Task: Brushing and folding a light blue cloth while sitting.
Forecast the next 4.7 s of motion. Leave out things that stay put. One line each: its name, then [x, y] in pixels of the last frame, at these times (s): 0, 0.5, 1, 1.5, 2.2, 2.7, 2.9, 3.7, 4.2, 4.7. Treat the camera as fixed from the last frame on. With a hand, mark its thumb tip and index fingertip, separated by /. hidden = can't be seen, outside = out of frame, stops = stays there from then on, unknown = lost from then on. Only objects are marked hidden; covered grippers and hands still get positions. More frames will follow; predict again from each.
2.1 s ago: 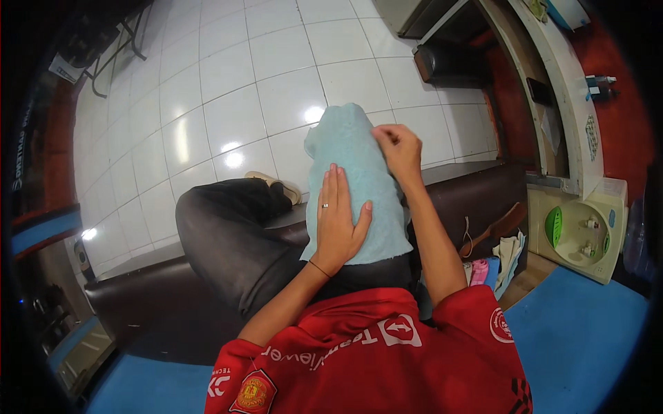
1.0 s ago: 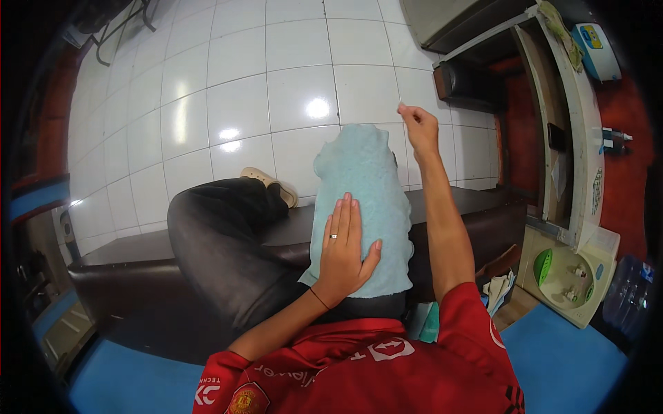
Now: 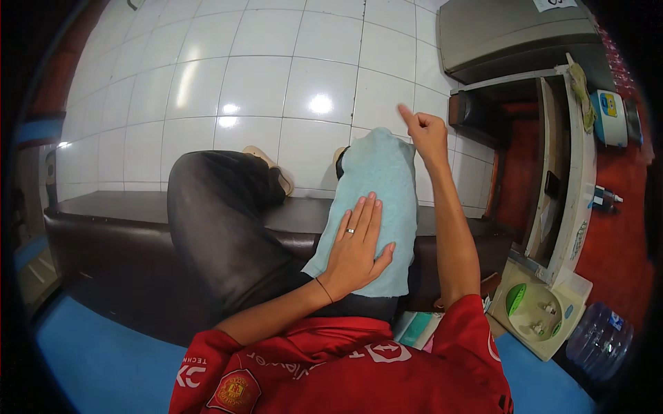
left hand: [388, 246]/[377, 202] [391, 245]/[379, 202] [394, 246]/[383, 202] [395, 244]/[383, 200] [369, 181]/[371, 175] [385, 202]/[385, 194] [352, 180]/[355, 170] [360, 227]/[361, 219] [357, 225]/[361, 218] [352, 252]/[353, 240]
right hand: [400, 114]/[406, 128] [371, 144]/[374, 139] [391, 132]/[397, 126] [397, 134]/[398, 125] [403, 191]/[410, 174] [405, 187]/[412, 168] [405, 182]/[411, 165] [381, 242]/[383, 228] [391, 230]/[390, 222] [392, 229]/[390, 221]

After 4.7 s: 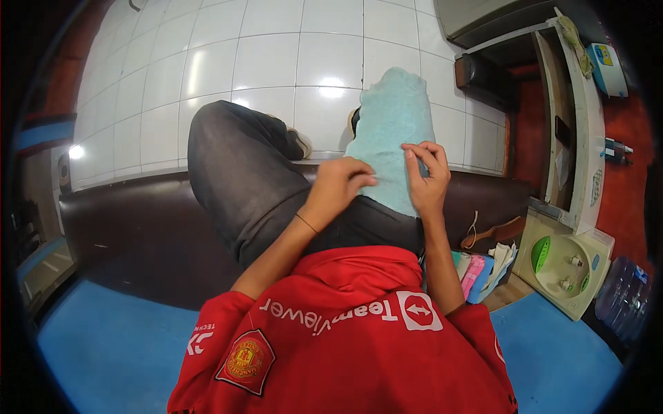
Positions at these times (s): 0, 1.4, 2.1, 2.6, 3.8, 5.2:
light blue cloth: [392, 142] [389, 143] [388, 143] [391, 141] [392, 142] [371, 145]
left hand: [372, 177]/[372, 166] [344, 125]/[346, 118] [337, 123]/[340, 122] [409, 175]/[398, 125] [403, 191]/[378, 119] [371, 189]/[342, 127]
right hand: [409, 153]/[406, 146] [443, 157]/[431, 148] [478, 158]/[469, 167] [432, 145]/[430, 144] [427, 142]/[430, 138] [424, 147]/[425, 134]

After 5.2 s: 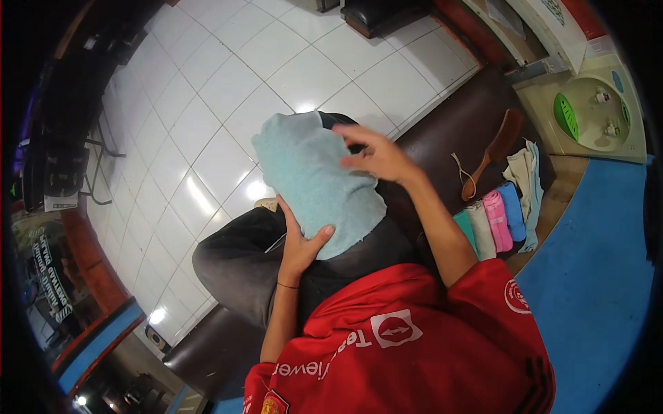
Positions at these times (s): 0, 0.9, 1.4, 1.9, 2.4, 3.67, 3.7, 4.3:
right hand: [344, 153]/[338, 140] [338, 184]/[340, 179] [353, 177]/[355, 154] [367, 186]/[368, 177] [330, 181]/[327, 170] [305, 104]/[307, 102] [307, 98]/[310, 98] [270, 112]/[275, 104]

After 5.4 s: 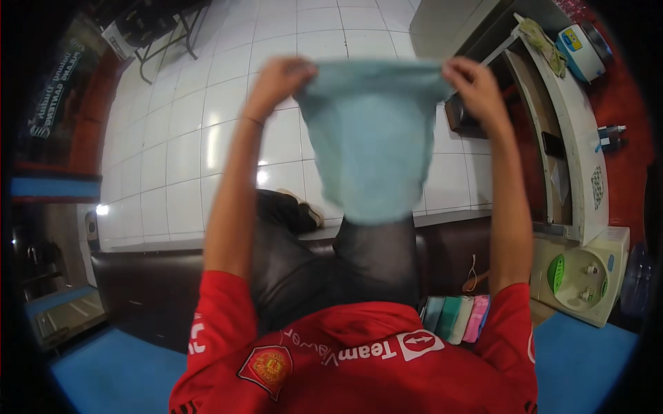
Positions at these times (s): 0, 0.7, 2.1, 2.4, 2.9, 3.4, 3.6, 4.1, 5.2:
light blue cloth: [373, 135] [308, 135] [380, 199] [377, 195] [379, 211] [374, 205] [377, 211] [379, 212] [377, 205]
wooden brush: [480, 278] [480, 278] [506, 259] [439, 238] [471, 237] [386, 250] [393, 193] [379, 147] [411, 125]
left hand: [312, 72]/[311, 73] [241, 108]/[245, 106] [364, 240]/[357, 221] [361, 227]/[355, 216] [353, 254]/[356, 258] [384, 290]/[381, 259] [387, 291]/[386, 256] [373, 272]/[369, 245] [358, 263]/[362, 253]
right hand: [442, 72]/[442, 70] [376, 105]/[375, 98] [505, 258]/[515, 258] [432, 243]/[434, 235] [460, 244]/[471, 229] [416, 268]/[398, 231] [428, 204]/[410, 175] [416, 157]/[400, 140] [435, 144]/[429, 133]

